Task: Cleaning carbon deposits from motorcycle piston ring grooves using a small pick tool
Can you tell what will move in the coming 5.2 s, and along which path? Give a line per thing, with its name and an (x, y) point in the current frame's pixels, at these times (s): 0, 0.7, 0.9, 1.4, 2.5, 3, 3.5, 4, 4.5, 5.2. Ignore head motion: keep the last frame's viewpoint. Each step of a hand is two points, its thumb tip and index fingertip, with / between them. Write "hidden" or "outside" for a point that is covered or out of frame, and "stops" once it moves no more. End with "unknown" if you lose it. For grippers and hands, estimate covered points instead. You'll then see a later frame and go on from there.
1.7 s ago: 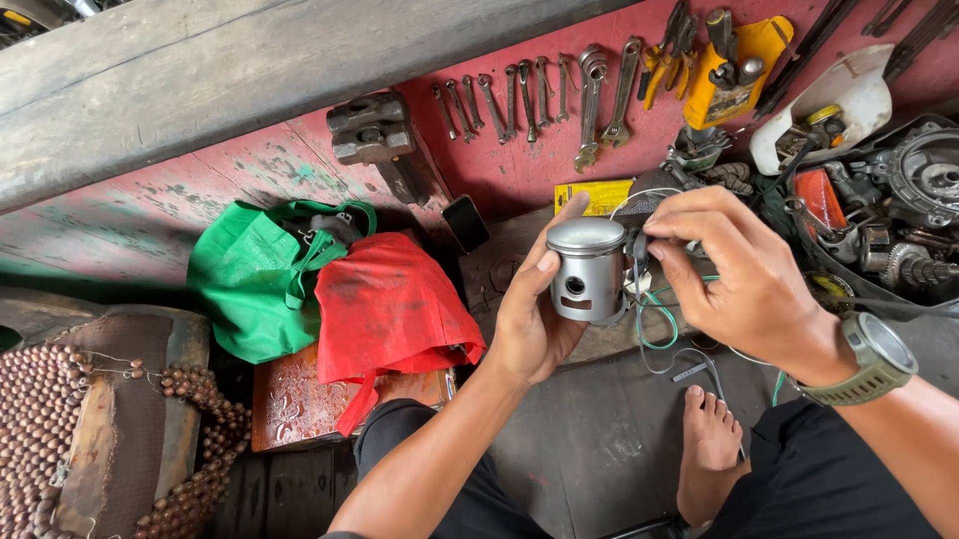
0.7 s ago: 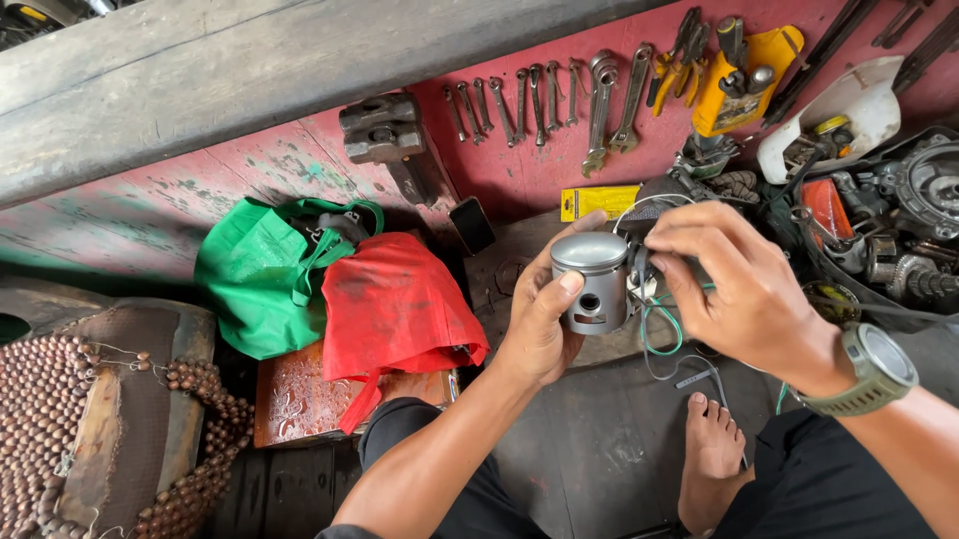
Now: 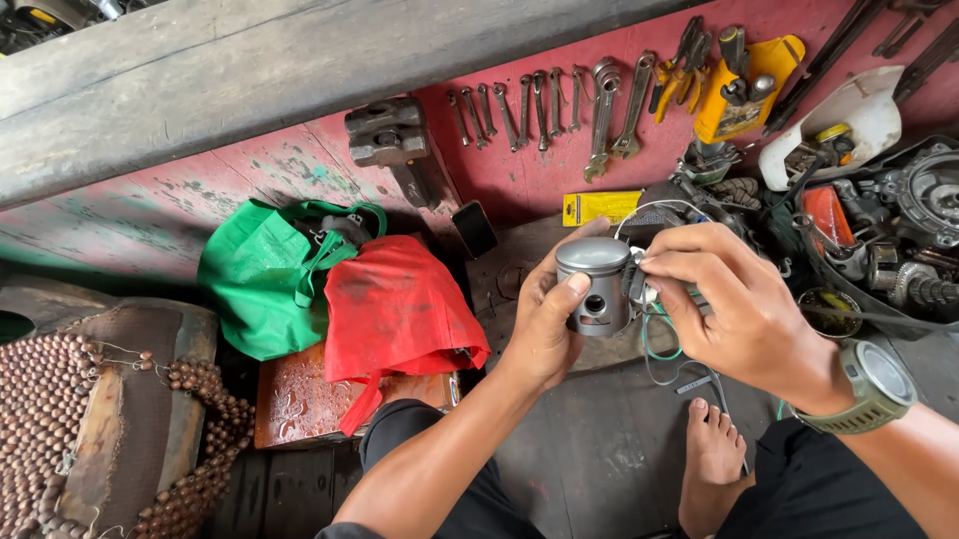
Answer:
silver motorcycle piston: (595, 286) (573, 288) (573, 289) (582, 288) (592, 285) (581, 285) (578, 296) (583, 308) (581, 305) (596, 302)
small blue-handled wire brush: (637, 277) (664, 249) (664, 251) (665, 253) (661, 247) (655, 246) (642, 267) (625, 288) (623, 289) (641, 291)
left hand: (585, 283)/(602, 227) (530, 262)/(597, 237) (531, 267)/(601, 239) (545, 267)/(609, 241) (567, 264)/(616, 242) (565, 267)/(608, 240) (564, 287)/(602, 250) (568, 298)/(603, 258) (570, 296)/(600, 260) (586, 294)/(616, 258)
right hand: (658, 272)/(656, 257) (681, 253)/(683, 231) (681, 253)/(682, 232) (680, 256)/(682, 236) (680, 254)/(682, 233) (675, 255)/(675, 234) (661, 271)/(659, 252) (648, 288)/(640, 269) (644, 280)/(629, 275) (656, 286)/(644, 274)

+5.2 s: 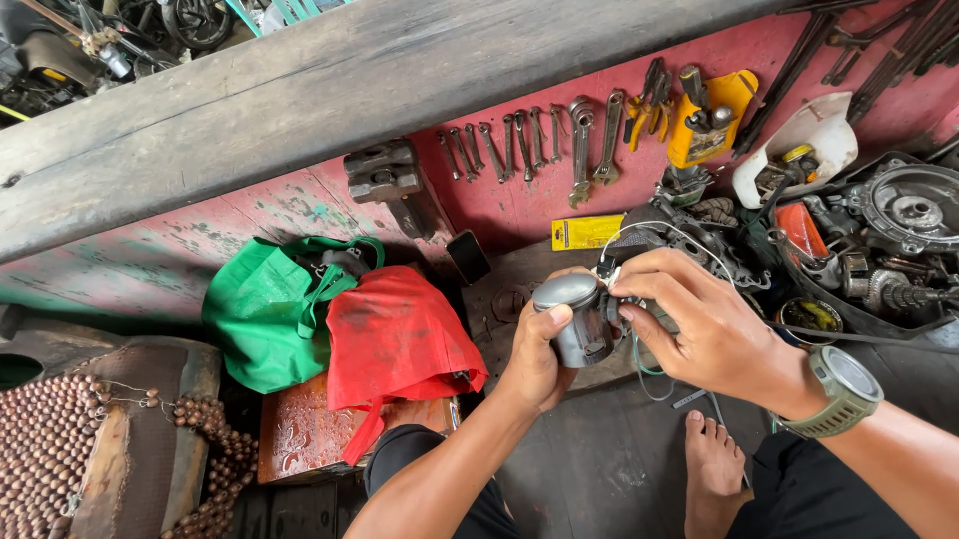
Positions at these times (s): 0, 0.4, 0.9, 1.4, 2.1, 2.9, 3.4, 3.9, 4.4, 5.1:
small blue-handled wire brush: (613, 307) (614, 307) (613, 315) (620, 308) (607, 291) (611, 314) (622, 304) (644, 306) (641, 285) (618, 310)
left hand: (564, 312)/(592, 278) (566, 313)/(593, 278) (569, 313)/(596, 277) (572, 311)/(603, 274) (561, 305)/(591, 271) (571, 308)/(597, 278) (546, 284)/(594, 248) (548, 276)/(603, 255) (553, 290)/(602, 253) (557, 295)/(595, 252)
right hand: (626, 302)/(614, 291) (628, 299)/(615, 289) (628, 306)/(615, 297) (639, 314)/(626, 291) (635, 302)/(612, 276) (632, 316)/(613, 295) (645, 304)/(630, 281) (657, 312)/(652, 287) (652, 299)/(655, 271) (638, 307)/(627, 285)

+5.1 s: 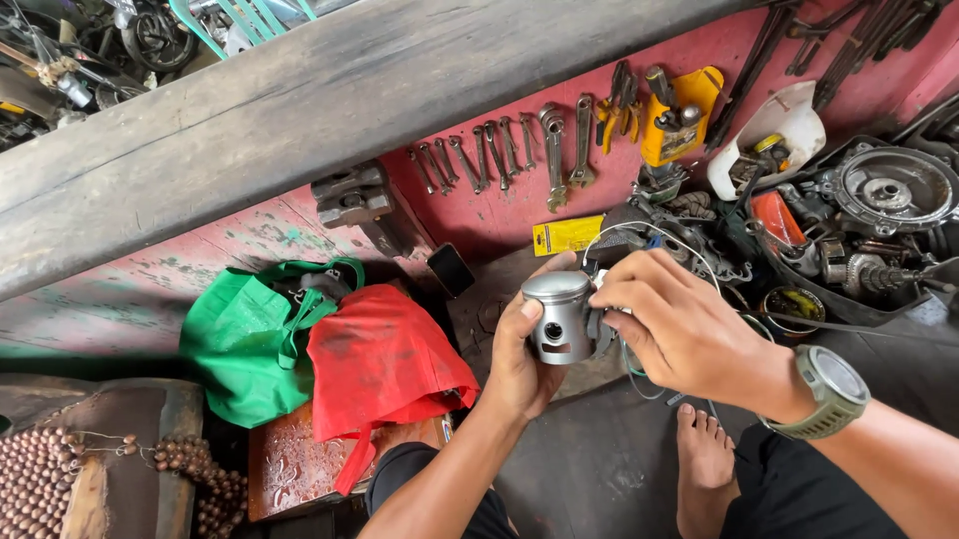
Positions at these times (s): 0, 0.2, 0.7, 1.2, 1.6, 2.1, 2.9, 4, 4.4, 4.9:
silver motorcycle piston: (559, 316) (559, 319) (562, 320) (568, 322) (566, 323) (566, 322) (569, 321) (569, 315) (587, 325) (576, 308)
left hand: (534, 306)/(569, 258) (535, 308)/(569, 260) (542, 313)/(574, 261) (550, 316)/(573, 261) (549, 320)/(569, 262) (554, 319)/(568, 264) (558, 322)/(567, 265) (563, 313)/(562, 261) (567, 318)/(578, 267) (601, 325)/(562, 261)
right hand: (614, 312)/(601, 291) (615, 309)/(602, 288) (618, 320)/(611, 299) (618, 323)/(609, 305) (620, 318)/(611, 300) (617, 323)/(610, 305) (608, 335)/(607, 321) (615, 314)/(607, 301) (609, 315)/(603, 297) (617, 315)/(612, 292)

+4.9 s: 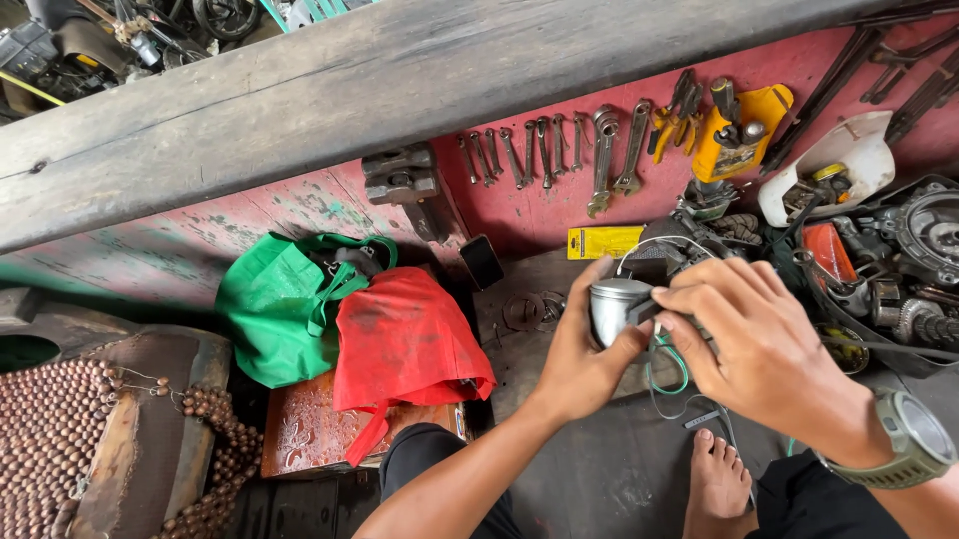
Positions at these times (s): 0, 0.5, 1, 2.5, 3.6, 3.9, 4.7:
small blue-handled wire brush: (649, 307) (660, 292) (642, 313) (662, 295) (694, 290) (695, 288) (676, 293)
left hand: (644, 332)/(610, 263) (629, 325)/(587, 250) (633, 332)/(590, 247) (628, 351)/(612, 266) (621, 347)/(599, 262) stops
right hand: (665, 323)/(664, 298) (675, 310)/(674, 289) (660, 321)/(658, 301) (675, 312)/(661, 294) (696, 315)/(644, 290) (691, 296)/(663, 260) (685, 316)/(643, 291)

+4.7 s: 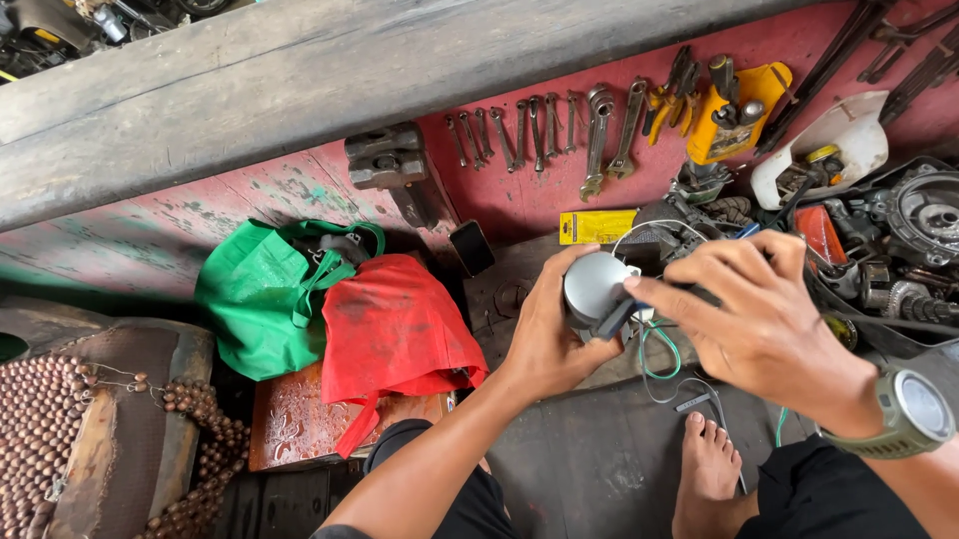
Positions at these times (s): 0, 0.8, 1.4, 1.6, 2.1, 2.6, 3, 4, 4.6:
small blue-handled wire brush: (671, 280) (683, 271) (694, 257) (680, 275) (673, 286) (682, 273) (669, 289) stops
right hand: (681, 303)/(637, 279) (683, 302)/(640, 275) (692, 287)/(650, 262) (674, 298)/(660, 273) (666, 305)/(671, 286) (672, 296)/(678, 282) (668, 306)/(666, 291) (689, 308)/(658, 288) (674, 311)/(652, 294)

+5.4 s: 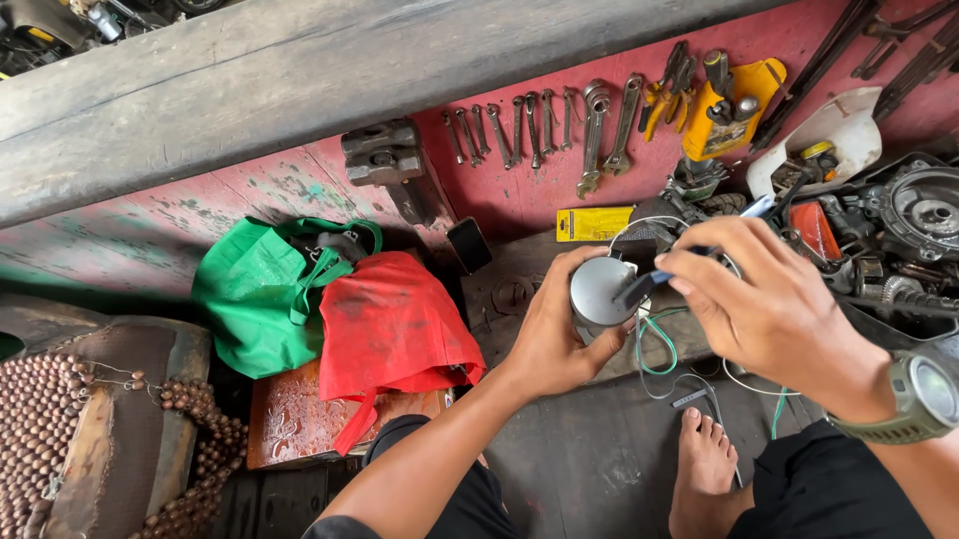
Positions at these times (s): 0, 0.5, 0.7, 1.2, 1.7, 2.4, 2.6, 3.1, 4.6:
small blue-handled wire brush: (692, 258) (669, 281) (683, 270) (682, 272) (678, 283) (681, 268) (683, 269) (693, 252) (696, 250)
right hand: (682, 283)/(663, 264) (668, 306)/(651, 288) (675, 292)/(660, 273) (680, 294)/(657, 274) (677, 298)/(657, 279) (682, 292)/(659, 273) (681, 291)/(662, 273) (685, 283)/(665, 261) (688, 281)/(666, 260)

